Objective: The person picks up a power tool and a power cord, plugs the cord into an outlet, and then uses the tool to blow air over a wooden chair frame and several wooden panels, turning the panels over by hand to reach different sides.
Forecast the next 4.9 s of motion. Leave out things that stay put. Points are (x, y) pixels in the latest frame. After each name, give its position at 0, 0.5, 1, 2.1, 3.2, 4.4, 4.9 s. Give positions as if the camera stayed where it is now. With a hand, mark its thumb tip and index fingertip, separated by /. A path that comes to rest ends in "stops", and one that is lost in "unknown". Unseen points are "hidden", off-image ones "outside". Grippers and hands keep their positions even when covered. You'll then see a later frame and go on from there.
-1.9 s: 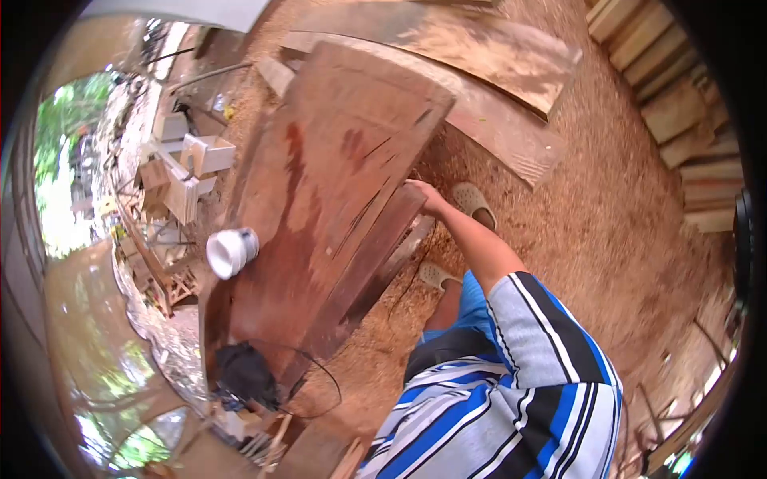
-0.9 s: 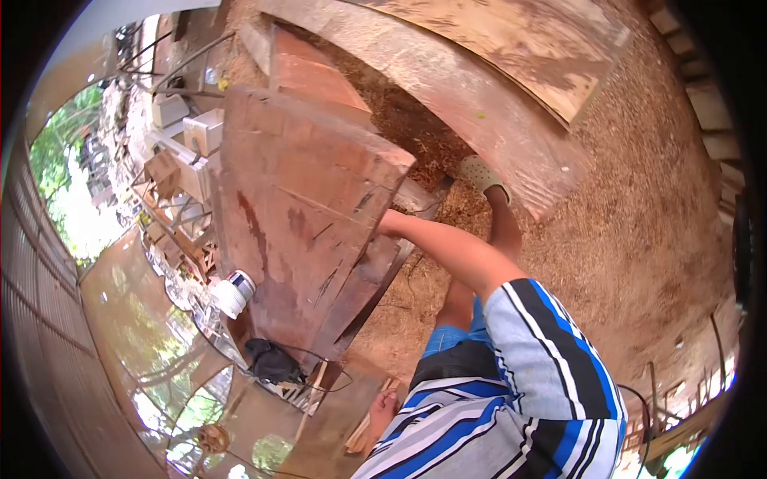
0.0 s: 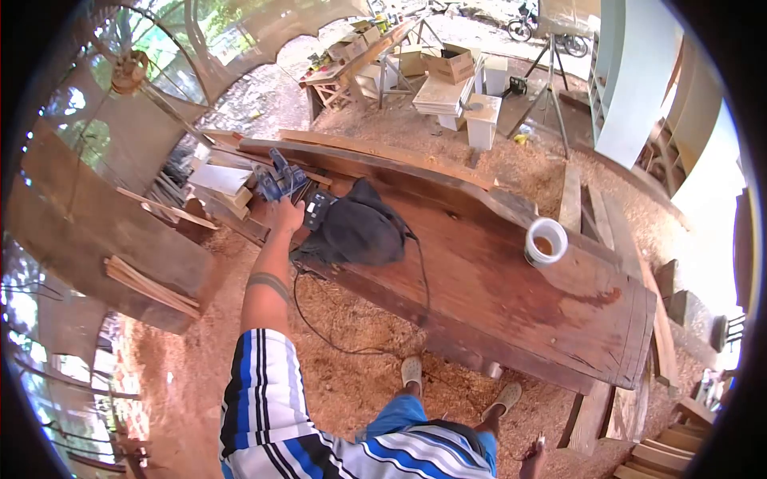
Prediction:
blue electric blower with white nozzle: (280, 180) hidden hidden outside hidden hidden hidden
black power cord with white plug: (378, 351) (378, 351) (378, 351) (334, 465) outside outside outside

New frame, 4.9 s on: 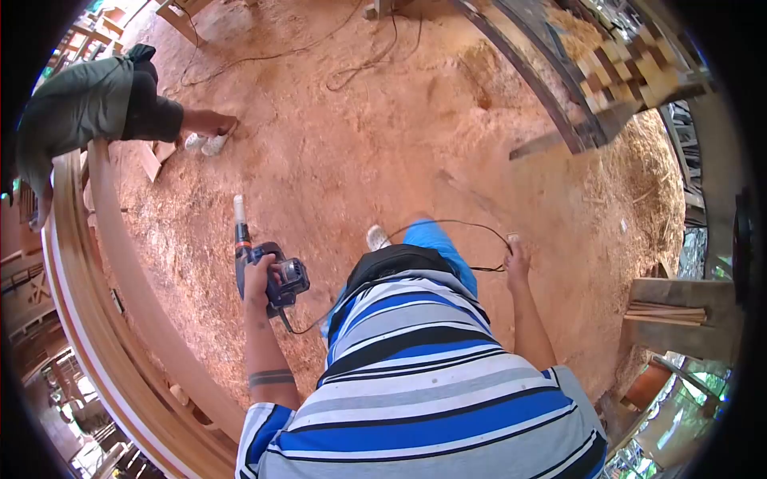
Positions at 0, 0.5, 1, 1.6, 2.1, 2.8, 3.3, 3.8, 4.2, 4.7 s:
blue electric blower with white nozzle: (266, 271) (196, 74) (175, 15) (160, 6) (155, 8) (142, 7) outside hidden hidden hidden
black power cord with white plug: (479, 228) (333, 51) (258, 23) (222, 25) (212, 46) outside outside hidden outside outside
left hand: (269, 255)/(272, 260) (201, 70)/(201, 77) (183, 11)/(183, 14) (165, 2)/(165, 5) (155, 6)/(155, 10) (147, 3)/(146, 5) outside unknown
right hand: (516, 238)/(512, 248) (330, 5)/(326, 15) outside outside (195, 9)/(197, 11) unknown

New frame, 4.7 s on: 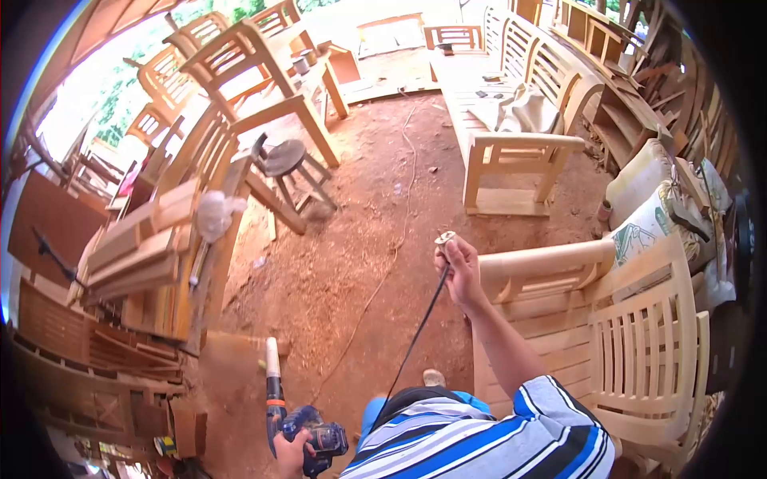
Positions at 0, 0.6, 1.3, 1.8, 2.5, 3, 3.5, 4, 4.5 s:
blue electric blower with white nozzle: (302, 431) (303, 166) (331, 66) (333, 55) (345, 45) (353, 57) stops
black power cord with white plug: (429, 309) (441, 100) (409, 41) (397, 44) (397, 74) (400, 86) (389, 99) (388, 96) (384, 93)
left hand: (306, 431)/(304, 431) (311, 164)/(310, 168) (335, 65)/(334, 67) (340, 54)/(338, 56) (352, 42)/(349, 46) (355, 52)/(354, 53) stops
right hand: (452, 240)/(440, 250) (449, 64)/(444, 71) (412, 23)/(411, 28) (399, 29)/(400, 32) (405, 59)/(405, 61) (398, 76)/(398, 77) (401, 86)/(403, 89) stops

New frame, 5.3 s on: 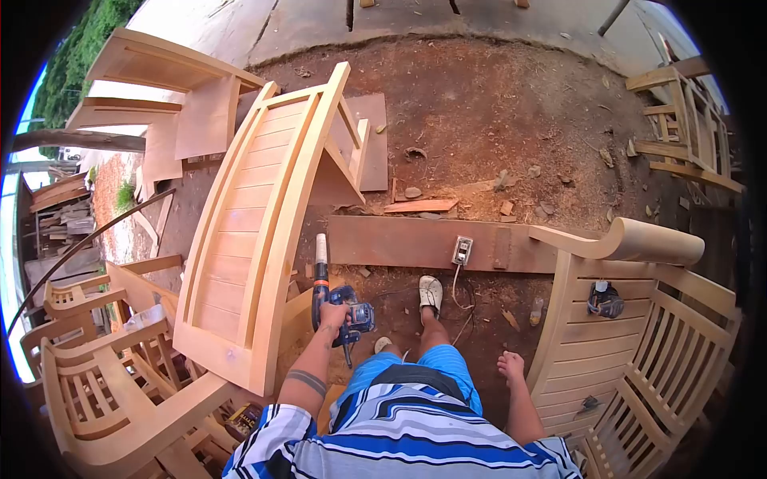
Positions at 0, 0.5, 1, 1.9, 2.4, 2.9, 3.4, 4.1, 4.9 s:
blue electric blower with white nozzle: (338, 309) (321, 328) (342, 271) (343, 160) (357, 34) (362, 95) (344, 62) (283, 35) (254, 38)
left hand: (348, 309)/(346, 308) (347, 340)/(344, 338) (371, 278)/(363, 277) (380, 142)/(374, 154) (399, 5)/(396, 19) (368, 74)/(369, 85) (375, 26)/(376, 42) (302, 1)/(309, 15) (272, 10)/(275, 22)
right hand: (506, 351)/(504, 353) (552, 333)/(549, 335) (542, 184)/(543, 189) (484, 31)/(487, 34) (327, 80)/(329, 88) (401, 14)/(406, 15) (316, 78)/(323, 84) (328, 86)/(334, 89) (352, 54)/(353, 55)

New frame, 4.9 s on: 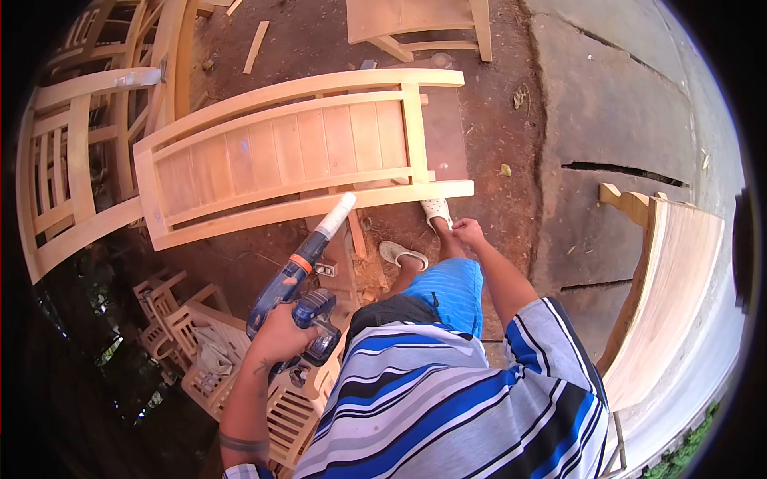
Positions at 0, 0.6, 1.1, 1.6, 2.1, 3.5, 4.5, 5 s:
blue electric blower with white nozzle: (294, 302) (281, 303) (210, 334) (213, 381) (215, 393) (257, 372) (154, 333) (214, 335)
left hand: (318, 332)/(310, 325) (302, 321)/(297, 314) (216, 334)/(209, 319) (211, 376)/(209, 374) (210, 391)/(211, 389) (278, 386)/(278, 383) (155, 325)/(148, 315) (223, 348)/(218, 329)
right hand: (453, 232)/(454, 229) (462, 221)/(464, 225) (455, 208)/(456, 210) (433, 197)/(435, 199) (423, 198)/(424, 199) (347, 222)/(347, 221) (471, 219)/(472, 222) (401, 186)/(402, 188)

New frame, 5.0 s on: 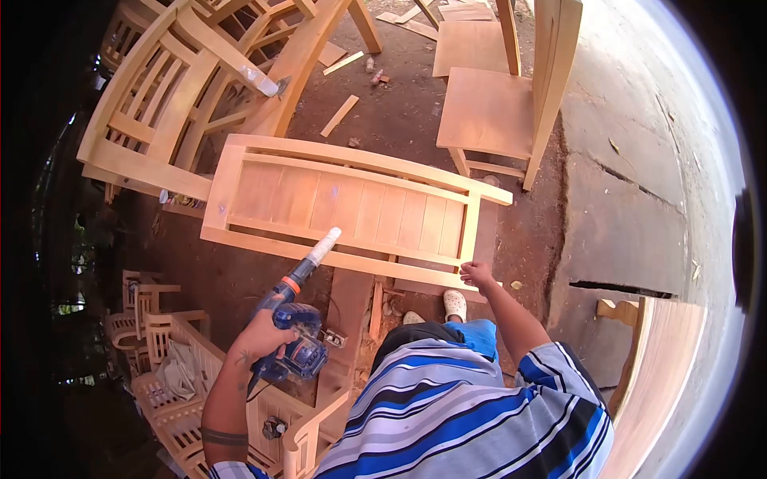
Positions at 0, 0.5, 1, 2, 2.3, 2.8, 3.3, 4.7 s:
blue electric blower with white nozzle: (290, 321) (341, 329) (341, 345) (339, 385) (332, 393) (309, 396) (323, 404) (312, 401)
left hand: (296, 336)/(294, 318) (354, 363)/(349, 355) (351, 380)/(348, 372) (353, 418)/(352, 410) (343, 421)/(341, 417) (327, 416)/(324, 410) (341, 419)/(338, 415) (318, 431)/(316, 424)
right hand: (462, 265)/(461, 268) (457, 263)/(457, 260) (487, 302)/(487, 306) (442, 296)/(441, 300) (421, 315)/(421, 313) (441, 350)/(443, 347) (416, 362)/(421, 360) (397, 342)/(399, 339)

